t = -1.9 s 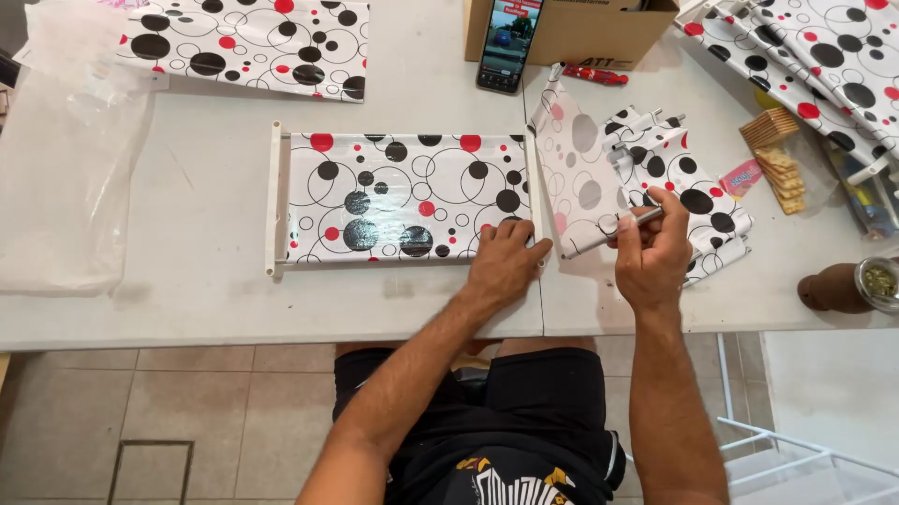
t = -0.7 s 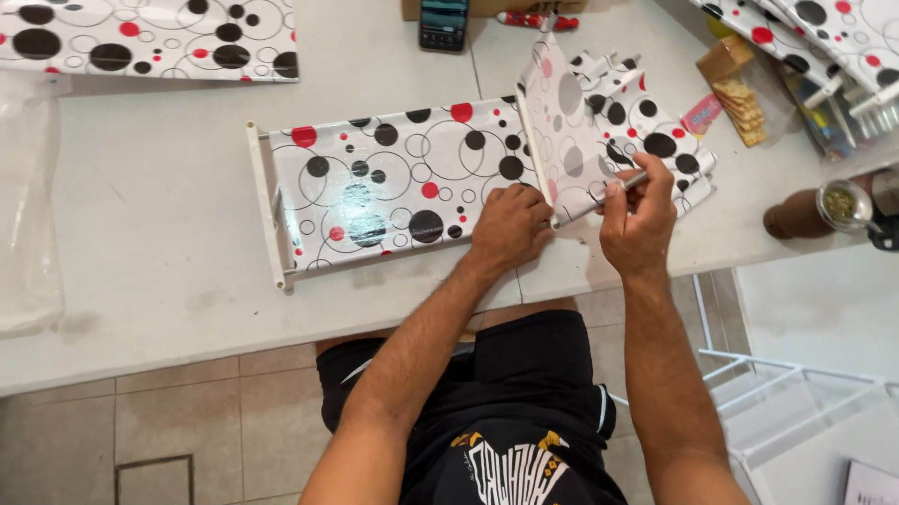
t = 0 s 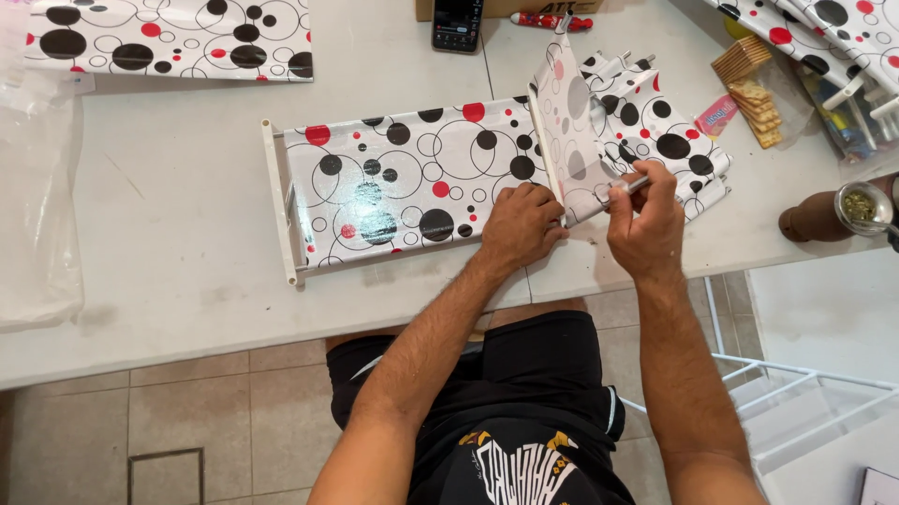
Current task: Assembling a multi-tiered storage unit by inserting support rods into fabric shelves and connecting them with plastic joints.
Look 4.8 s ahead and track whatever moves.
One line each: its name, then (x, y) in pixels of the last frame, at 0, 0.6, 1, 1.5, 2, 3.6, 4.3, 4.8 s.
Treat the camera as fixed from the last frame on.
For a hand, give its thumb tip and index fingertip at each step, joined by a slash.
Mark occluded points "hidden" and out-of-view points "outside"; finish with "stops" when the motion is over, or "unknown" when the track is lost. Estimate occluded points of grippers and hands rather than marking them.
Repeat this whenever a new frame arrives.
polka-dot fabric side panel with rods: (667, 140) (667, 140) (667, 140) (667, 140) (667, 140) (770, 297) (543, 327) (407, 288)
left hand: (566, 233)/(559, 216) (557, 232)/(556, 214) (557, 232)/(556, 211) (555, 233)/(557, 210) (489, 244)/(493, 244) (534, 320)/(542, 287) (432, 320)/(416, 269) (294, 314)/(262, 278)
right hand: (619, 185)/(639, 164) (589, 206)/(613, 181) (595, 191)/(609, 155) (586, 202)/(623, 174) (576, 244)/(610, 205) (840, 263)/(878, 169) (621, 292)/(619, 242) (477, 245)/(472, 197)

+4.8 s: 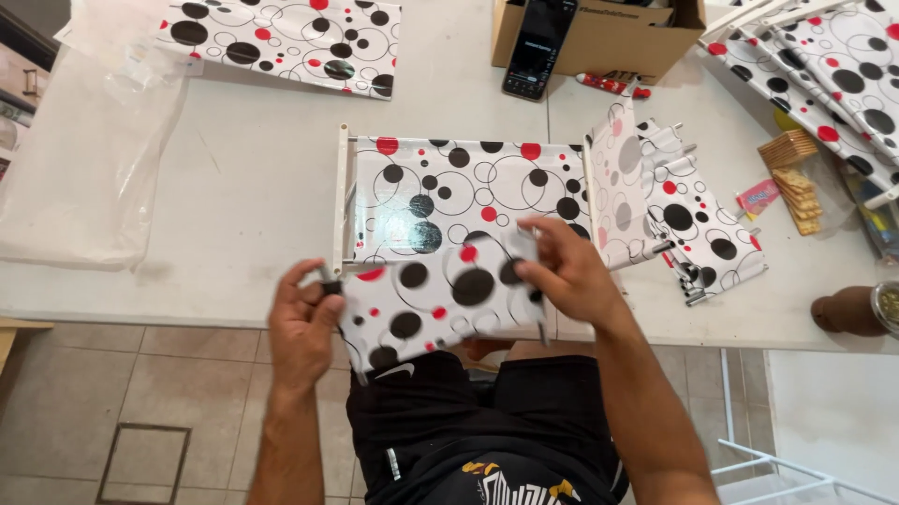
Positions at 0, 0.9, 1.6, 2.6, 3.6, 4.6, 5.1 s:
polka-dot fabric side panel with rods: (438, 299) (288, 128) (267, 138) (382, 207) (289, 133) (293, 137) (317, 153)
left hand: (338, 298)/(317, 259) (252, 159)/(220, 138) (225, 174)/(181, 171) (316, 183)/(331, 161) (251, 172)/(211, 142) (264, 171)/(220, 146) (290, 198)/(260, 181)
right hand: (517, 267)/(521, 222) (320, 61)/(324, 43) (319, 112)/(323, 82) (381, 244)/(383, 223) (314, 60)/(307, 24) (319, 77)/(316, 50) (330, 86)/(329, 69)

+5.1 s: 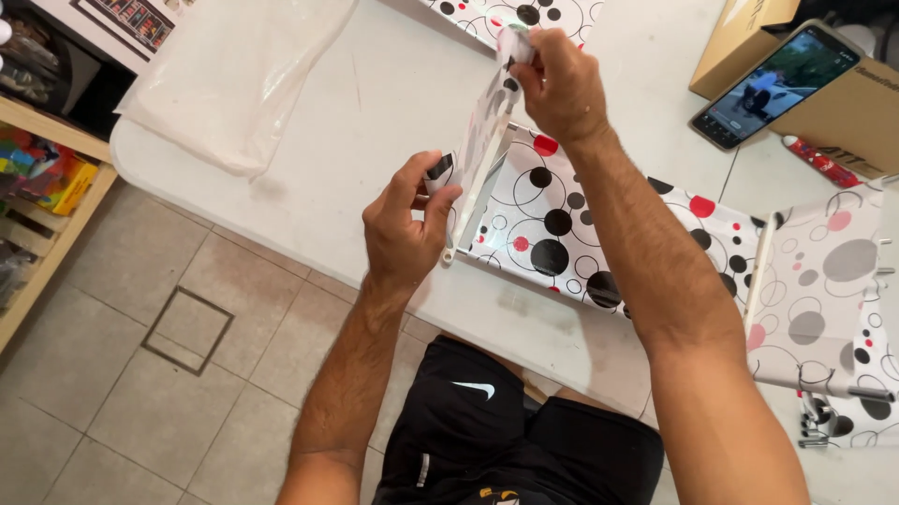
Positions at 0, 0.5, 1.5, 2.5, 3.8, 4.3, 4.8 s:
polka-dot fabric side panel with rods: (482, 136) (489, 150) (492, 145) (495, 137) (493, 161) stops
left hand: (452, 188)/(433, 162) (466, 208)/(456, 182) (470, 229)/(462, 216) (463, 233)/(457, 229) (715, 146)/(732, 117) (815, 125)/(875, 62) (513, 297)/(517, 288)
right hand: (520, 64)/(534, 47) (521, 68)/(531, 50) (523, 67)/(528, 49) (531, 57)/(532, 45) (745, 398)/(747, 402) (754, 406)/(748, 406) (689, 371)/(688, 365)

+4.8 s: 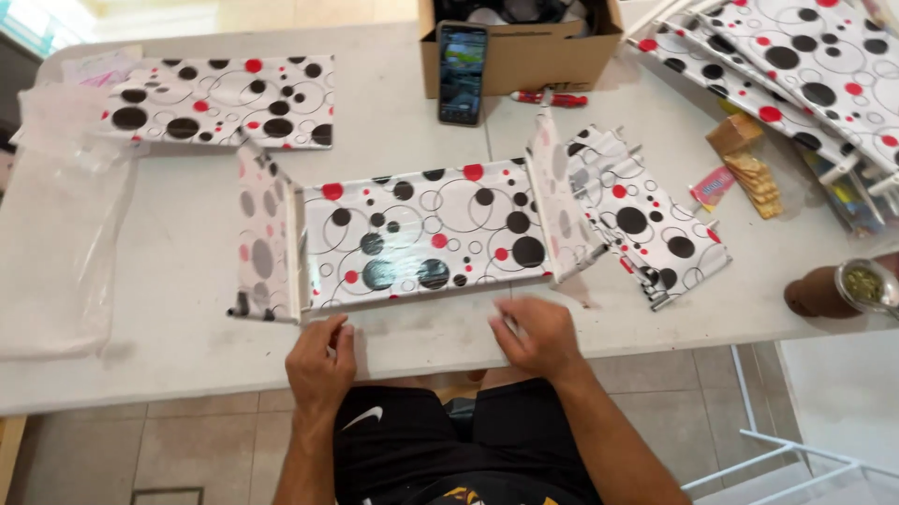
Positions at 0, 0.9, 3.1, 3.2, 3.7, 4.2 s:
square cracker: hidden hidden (762, 201) (762, 201) (766, 208) (760, 224)
left hand: (349, 328)/(350, 319) (329, 337)/(332, 336) (315, 368)/(308, 359) (323, 351)/(320, 344) (341, 338)/(342, 334) (342, 344)/(340, 335)
right hand: (502, 309)/(501, 304) (465, 132)/(475, 78) (673, 222)/(662, 226) (754, 223)/(767, 210) (766, 220)/(789, 213) (777, 239)/(782, 235)

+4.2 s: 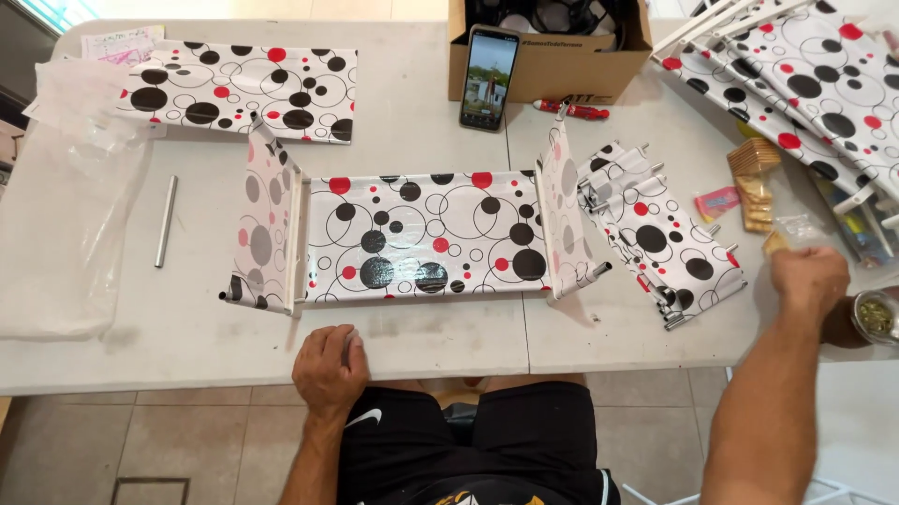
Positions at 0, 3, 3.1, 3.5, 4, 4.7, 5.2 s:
polka-dot fabric side panel with rods: (566, 210) (566, 210) (566, 210) (566, 210) (567, 207) (541, 239) (547, 230)
polka-dot fabric side panel with rods: (265, 220) (265, 220) (265, 220) (265, 220) (268, 210) (250, 195) (252, 191)
left hand: (353, 338)/(351, 329) (358, 328)/(354, 320) (356, 329)/(354, 321) (295, 325)/(280, 321) (313, 316)/(283, 293) (269, 284)/(266, 273) (269, 284)/(262, 281)

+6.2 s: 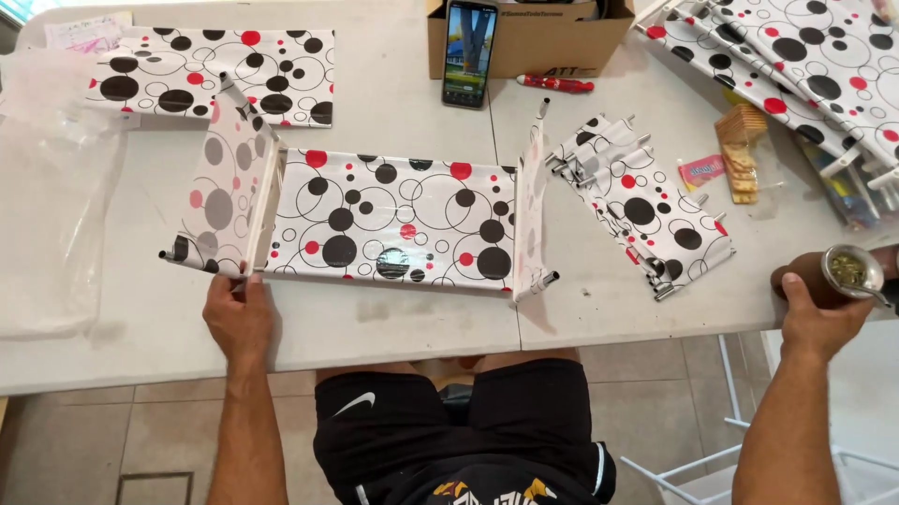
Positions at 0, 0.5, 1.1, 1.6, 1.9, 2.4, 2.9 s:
brown mate cup with metal straw: (829, 276) (826, 275) (826, 275) (826, 275) (824, 275) (823, 275) (747, 305)
left hand: (252, 274)/(250, 273) (252, 275)/(249, 271) (251, 275)/(247, 268) (251, 276)/(248, 269) (251, 275)/(247, 269) (252, 275)/(247, 270) (341, 333)/(333, 329)
right hand: (790, 271)/(858, 271) (786, 275)/(853, 272) (786, 274)/(849, 274) (785, 275)/(849, 272) (785, 275)/(846, 273) (783, 274)/(848, 272) (708, 325)/(793, 301)

